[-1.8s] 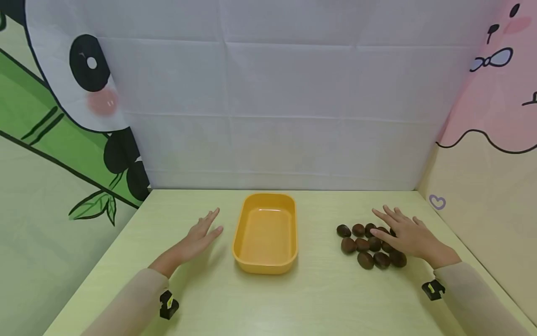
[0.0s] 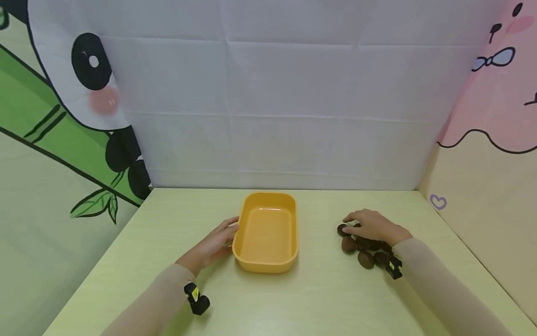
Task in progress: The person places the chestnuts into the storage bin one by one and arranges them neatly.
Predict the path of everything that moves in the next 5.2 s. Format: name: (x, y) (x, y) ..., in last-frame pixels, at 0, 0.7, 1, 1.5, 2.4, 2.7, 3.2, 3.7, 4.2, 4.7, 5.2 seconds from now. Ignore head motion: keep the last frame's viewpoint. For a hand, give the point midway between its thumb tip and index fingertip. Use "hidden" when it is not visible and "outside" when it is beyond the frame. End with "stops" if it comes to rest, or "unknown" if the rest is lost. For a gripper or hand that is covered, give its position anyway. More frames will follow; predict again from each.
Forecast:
brown chestnut: (342, 230) (342, 229) (339, 222) (323, 210) (276, 202) (264, 203) (257, 208) stops
right hand: (334, 225) (334, 228) (329, 222) (314, 211) (265, 203) (254, 203) (248, 210) (250, 210) (252, 209) (253, 201) (268, 204)

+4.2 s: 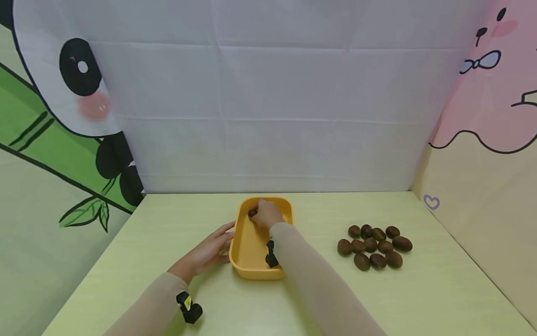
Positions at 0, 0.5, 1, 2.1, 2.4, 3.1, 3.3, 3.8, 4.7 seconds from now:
brown chestnut: (345, 247) (345, 247) (345, 247) (345, 247) (345, 247) (343, 247) (342, 246) (321, 219) (255, 204)
right hand: (246, 214) (247, 205) (263, 207) (332, 244) (331, 246) (330, 246) (328, 244) (307, 220) (245, 205)

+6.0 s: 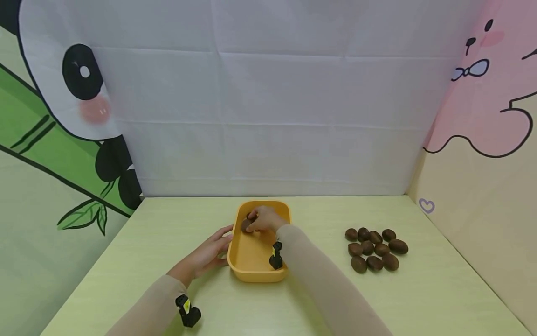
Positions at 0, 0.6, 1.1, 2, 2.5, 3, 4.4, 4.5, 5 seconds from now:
brown chestnut: (351, 234) (351, 234) (351, 234) (351, 234) (351, 234) (350, 232) (274, 212) (267, 213) (251, 224)
right hand: (241, 224) (245, 213) (270, 206) (334, 225) (337, 233) (337, 233) (263, 215) (258, 217) (241, 228)

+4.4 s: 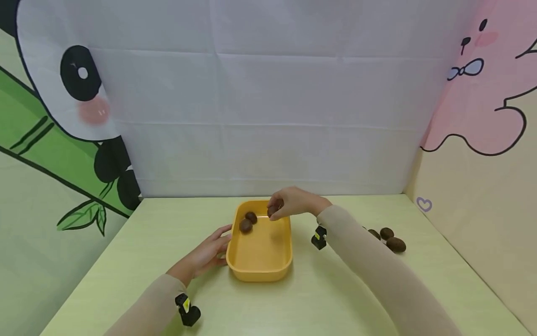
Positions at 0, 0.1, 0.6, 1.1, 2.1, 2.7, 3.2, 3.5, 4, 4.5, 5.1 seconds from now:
brown chestnut: (273, 211) (266, 212) (250, 223) (243, 234) stops
right hand: (262, 214) (256, 216) (240, 227) (236, 236) (236, 231) (253, 227) (288, 229) (315, 235) (337, 243) stops

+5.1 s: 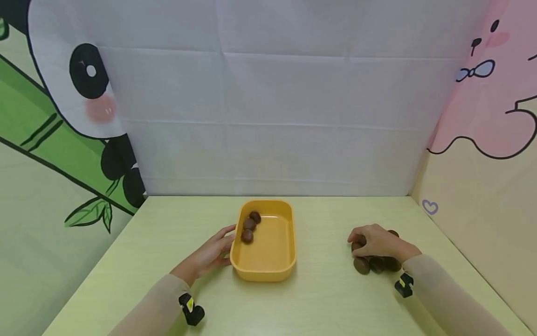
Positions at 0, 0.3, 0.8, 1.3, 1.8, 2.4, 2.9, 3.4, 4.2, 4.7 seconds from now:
brown chestnut: (357, 246) (353, 239) (324, 226) (282, 223) (256, 235) (250, 249) stops
right hand: (342, 247) (339, 240) (311, 230) (272, 226) (247, 239) (241, 244) (240, 241) (246, 235) (288, 229) (328, 243)

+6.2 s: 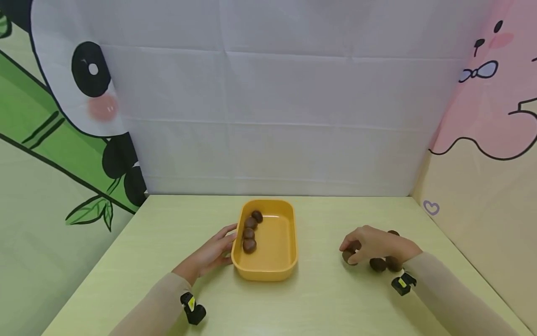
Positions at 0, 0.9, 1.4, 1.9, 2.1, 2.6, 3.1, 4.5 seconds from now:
brown chestnut: (349, 257) (283, 238) (254, 259) (246, 261) stops
right hand: (337, 256) (271, 239) (243, 258) (237, 258) (237, 259) (242, 253) (268, 239) (355, 232)

